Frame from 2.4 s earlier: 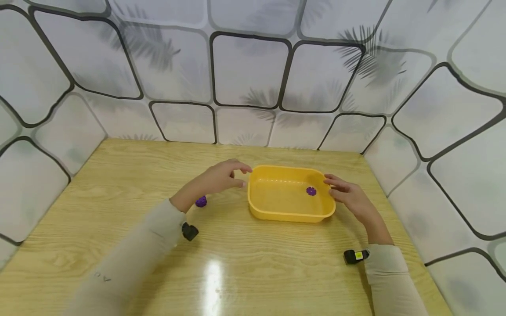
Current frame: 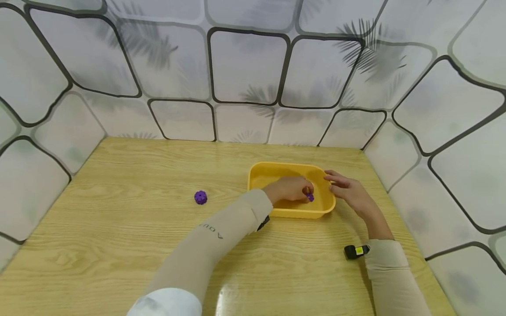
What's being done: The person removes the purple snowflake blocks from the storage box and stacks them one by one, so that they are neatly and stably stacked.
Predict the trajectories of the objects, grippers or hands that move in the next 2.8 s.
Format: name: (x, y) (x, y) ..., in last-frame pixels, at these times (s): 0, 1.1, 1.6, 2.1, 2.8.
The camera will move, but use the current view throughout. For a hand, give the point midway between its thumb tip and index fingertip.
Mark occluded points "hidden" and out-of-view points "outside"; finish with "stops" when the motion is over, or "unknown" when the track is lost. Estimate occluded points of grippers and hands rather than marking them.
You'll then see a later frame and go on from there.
purple snowflake block: (310, 197) (290, 178) (254, 175) (215, 185) (200, 194)
left hand: (310, 197) (291, 181) (255, 178) (217, 187) (201, 195)

